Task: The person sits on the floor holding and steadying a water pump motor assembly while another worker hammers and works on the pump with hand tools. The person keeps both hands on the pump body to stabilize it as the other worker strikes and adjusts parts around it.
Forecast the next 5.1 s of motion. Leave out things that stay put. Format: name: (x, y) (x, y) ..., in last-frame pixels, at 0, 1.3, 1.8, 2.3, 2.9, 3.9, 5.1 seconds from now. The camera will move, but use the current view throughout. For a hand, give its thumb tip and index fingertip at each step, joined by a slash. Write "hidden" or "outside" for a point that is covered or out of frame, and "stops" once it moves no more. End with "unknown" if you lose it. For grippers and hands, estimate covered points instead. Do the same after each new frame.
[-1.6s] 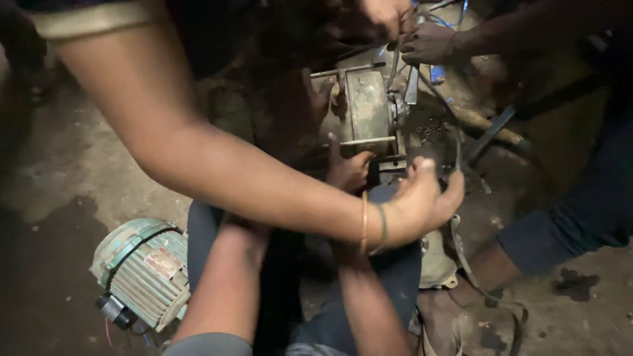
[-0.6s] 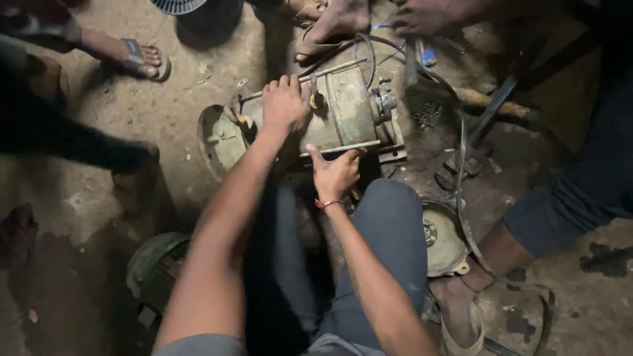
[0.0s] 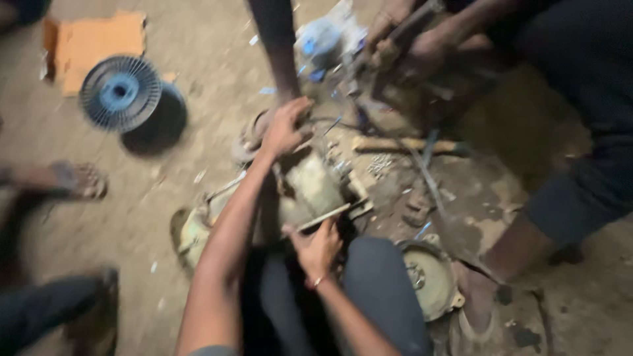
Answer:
pale green water pump motor assembly: (282, 203) (278, 213) stops
left hand: (316, 129)/(312, 100) (304, 166)/(294, 167) (295, 164)/(287, 164) (288, 166)/(284, 166) stops
right hand: (285, 227)/(332, 208) (285, 240)/(327, 222) (293, 253)/(328, 239) (294, 252)/(326, 241) stops

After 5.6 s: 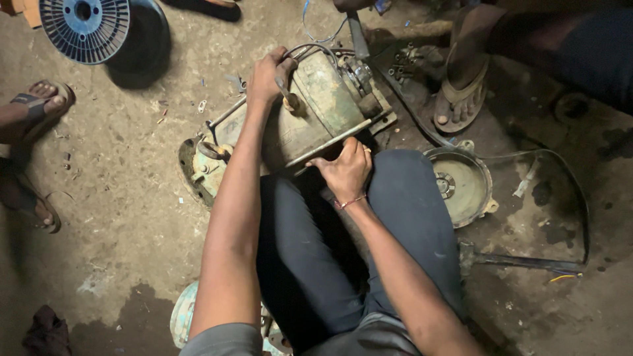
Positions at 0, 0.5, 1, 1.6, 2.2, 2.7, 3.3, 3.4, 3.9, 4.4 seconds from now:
right hand: (309, 157)/(342, 147) (312, 157)/(340, 150) (322, 154)/(343, 145) (321, 155)/(344, 147) (316, 156)/(344, 149) (320, 157)/(343, 152) (318, 153)/(343, 148) (320, 153)/(344, 147) stops

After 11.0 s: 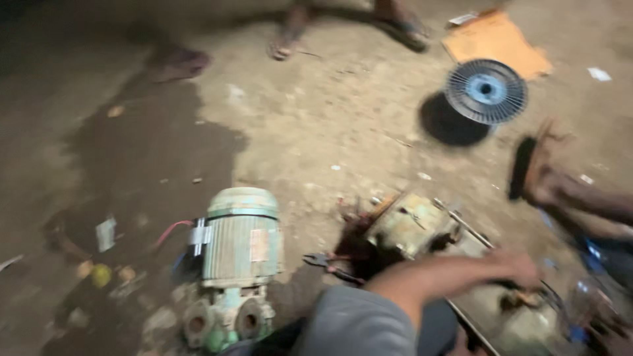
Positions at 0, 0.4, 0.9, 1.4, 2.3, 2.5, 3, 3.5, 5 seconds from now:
pale green water pump motor assembly: (470, 282) (443, 275) (449, 280) (444, 276) (449, 277) (450, 278) (454, 276) stops
left hand: (539, 288)/(536, 284) (519, 286)/(518, 282) (514, 287)/(513, 276) stops

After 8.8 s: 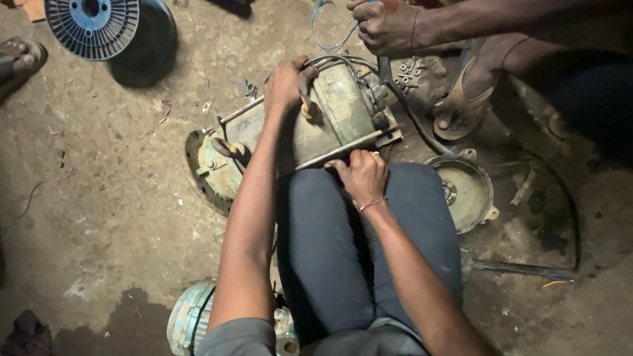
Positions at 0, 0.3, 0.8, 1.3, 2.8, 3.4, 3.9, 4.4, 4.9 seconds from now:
pale green water pump motor assembly: (294, 126) (294, 127) (294, 127) (289, 128) (290, 133) (301, 139) (295, 142) stops
left hand: (313, 70)/(308, 67) (313, 73)/(310, 71) (314, 72)/(309, 69) (308, 74)/(305, 69) (311, 74)/(307, 68) (330, 79)/(316, 69) (319, 83)/(312, 79) stops
right hand: (326, 162)/(353, 164) (326, 162)/(351, 165) (325, 162)/(353, 167) (321, 165)/(347, 165) (329, 162)/(348, 164) (331, 166)/(354, 163) (326, 174)/(351, 177) stops

